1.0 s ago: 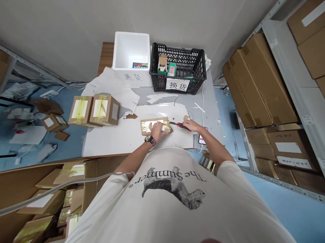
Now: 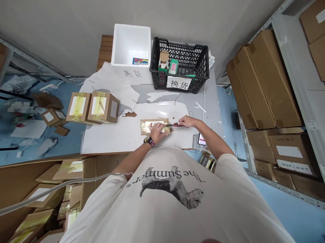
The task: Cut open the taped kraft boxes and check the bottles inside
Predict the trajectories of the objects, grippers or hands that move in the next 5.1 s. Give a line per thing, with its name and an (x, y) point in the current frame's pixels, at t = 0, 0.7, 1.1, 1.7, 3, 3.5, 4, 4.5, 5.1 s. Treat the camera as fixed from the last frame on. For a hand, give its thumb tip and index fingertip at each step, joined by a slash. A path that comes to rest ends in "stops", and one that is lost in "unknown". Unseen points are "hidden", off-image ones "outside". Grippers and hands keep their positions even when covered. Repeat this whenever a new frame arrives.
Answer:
red and black utility knife: (177, 124) (183, 129) (161, 125) (127, 132) (131, 131) (123, 134) (125, 136) (131, 136) (138, 133)
left hand: (167, 133)/(166, 128) (167, 131)/(167, 124) (157, 125)/(158, 121) (127, 136)/(130, 130) (130, 133)/(134, 129) (119, 133)/(125, 131) (126, 141)/(127, 134) (131, 140)/(133, 133) (137, 138)/(138, 131)
right hand: (177, 125)/(181, 127) (184, 128)/(188, 131) unknown

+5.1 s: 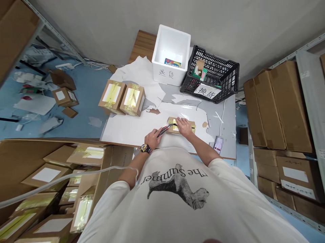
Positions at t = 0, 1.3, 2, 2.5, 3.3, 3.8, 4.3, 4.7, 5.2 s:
red and black utility knife: (162, 131) (145, 126) (145, 126) (145, 126) (147, 127) (178, 133) (178, 133) (177, 131) (189, 132)
left hand: (160, 135)/(161, 128) (171, 123)/(168, 127) (169, 121)/(168, 125) (172, 131)/(172, 125) (148, 131)/(146, 125) (170, 131)/(169, 124) (170, 137)/(171, 123) stops
right hand: (177, 124)/(174, 119) (190, 124)/(190, 125) (194, 127)/(190, 127) (198, 126)/(192, 125) (196, 127)/(195, 125) (175, 126)/(174, 124) (179, 133)/(177, 132) (179, 132)/(176, 130) (185, 133)/(184, 132)

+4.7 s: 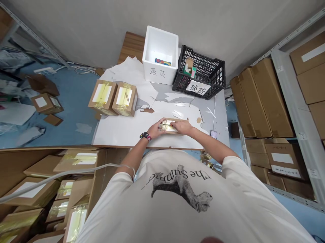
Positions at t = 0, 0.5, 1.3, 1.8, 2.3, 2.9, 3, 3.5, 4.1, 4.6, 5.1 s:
red and black utility knife: (173, 126) (185, 126) (202, 129) (201, 133) (197, 132) (193, 131) (195, 132) (201, 129) (193, 122) (202, 129) (202, 126)
left hand: (167, 133)/(166, 119) (167, 133)/(165, 120) (164, 130)/(164, 118) (178, 125)/(180, 118) (180, 124)/(180, 119) (180, 123)/(181, 119) (180, 123)/(181, 119) (179, 122)/(179, 120) (183, 133)/(183, 125) (183, 134)/(183, 128) (181, 134)/(185, 128)
right hand: (175, 128)/(172, 127) (181, 128)/(180, 128) (202, 132)/(197, 131) (197, 135)/(194, 130) (193, 133)/(191, 127) (192, 134)/(190, 127) (192, 134)/(190, 128) (198, 132)/(196, 126) (186, 123)/(184, 118) (198, 131)/(196, 134) (194, 130)/(196, 131)

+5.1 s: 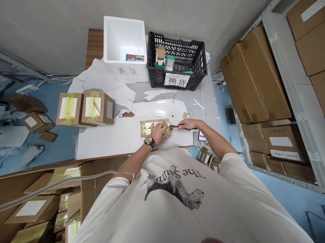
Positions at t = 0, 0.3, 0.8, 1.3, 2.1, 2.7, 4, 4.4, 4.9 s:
red and black utility knife: (181, 126) (179, 123) (184, 123) (157, 126) (112, 146) (110, 147) (106, 150) (107, 159) (118, 155)
left hand: (165, 135)/(168, 128) (165, 135)/(168, 129) (165, 135)/(168, 130) (164, 132)/(161, 122) (133, 140)/(136, 134) (131, 140)/(136, 137) (118, 142)/(124, 137) (128, 151)/(128, 143) (136, 146)/(137, 138)
right hand: (177, 129)/(181, 130) (175, 128)/(178, 127) (178, 130)/(182, 129) (159, 132)/(159, 125) (148, 136)/(149, 132) (151, 136)/(151, 135) (152, 135)/(149, 132) (151, 132)/(146, 126) (150, 131)/(147, 125)

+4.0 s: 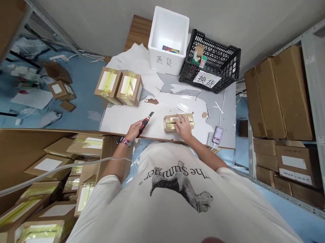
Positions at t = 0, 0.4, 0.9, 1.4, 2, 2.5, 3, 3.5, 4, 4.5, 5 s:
red and black utility knife: (145, 123) (150, 128) (158, 128) (160, 125) (156, 121) (148, 119) stops
left hand: (145, 122)/(146, 120) (150, 133)/(151, 126) (157, 130)/(159, 123) (158, 128)/(160, 122) (154, 125)/(155, 118) (149, 124)/(147, 118) (168, 126)/(171, 124) (173, 130)/(171, 117) (174, 128)/(175, 123) (166, 124)/(170, 121) (170, 132)/(172, 115)
right hand: (175, 124)/(172, 120) (172, 121)/(169, 114) (171, 120)/(169, 114) (171, 119)/(168, 114) (172, 117)/(170, 116) (182, 121)/(184, 113) (181, 127)/(181, 121) (188, 130)/(182, 128) (182, 135)/(180, 130) (189, 125)/(188, 123) (190, 124)/(188, 117)

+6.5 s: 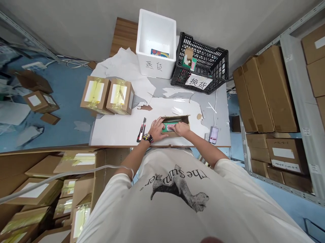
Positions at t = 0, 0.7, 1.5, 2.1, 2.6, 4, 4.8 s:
long taped kraft box: (174, 126) (174, 125) (171, 114) (173, 106) stops
small green and white bottle carton: (171, 128) (173, 126) (174, 108) (185, 121) (176, 129) stops
left hand: (168, 135)/(164, 130) (169, 136)/(165, 126) (169, 125)/(163, 116) (172, 128)/(171, 115) (175, 133)/(174, 122) (177, 131)/(179, 124) (175, 133)/(176, 122)
right hand: (171, 127)/(176, 128) (165, 131)/(163, 122) (175, 113)/(175, 103) (185, 128)/(185, 116) (177, 131)/(175, 122) (186, 126)/(180, 122) (180, 127)/(182, 120)

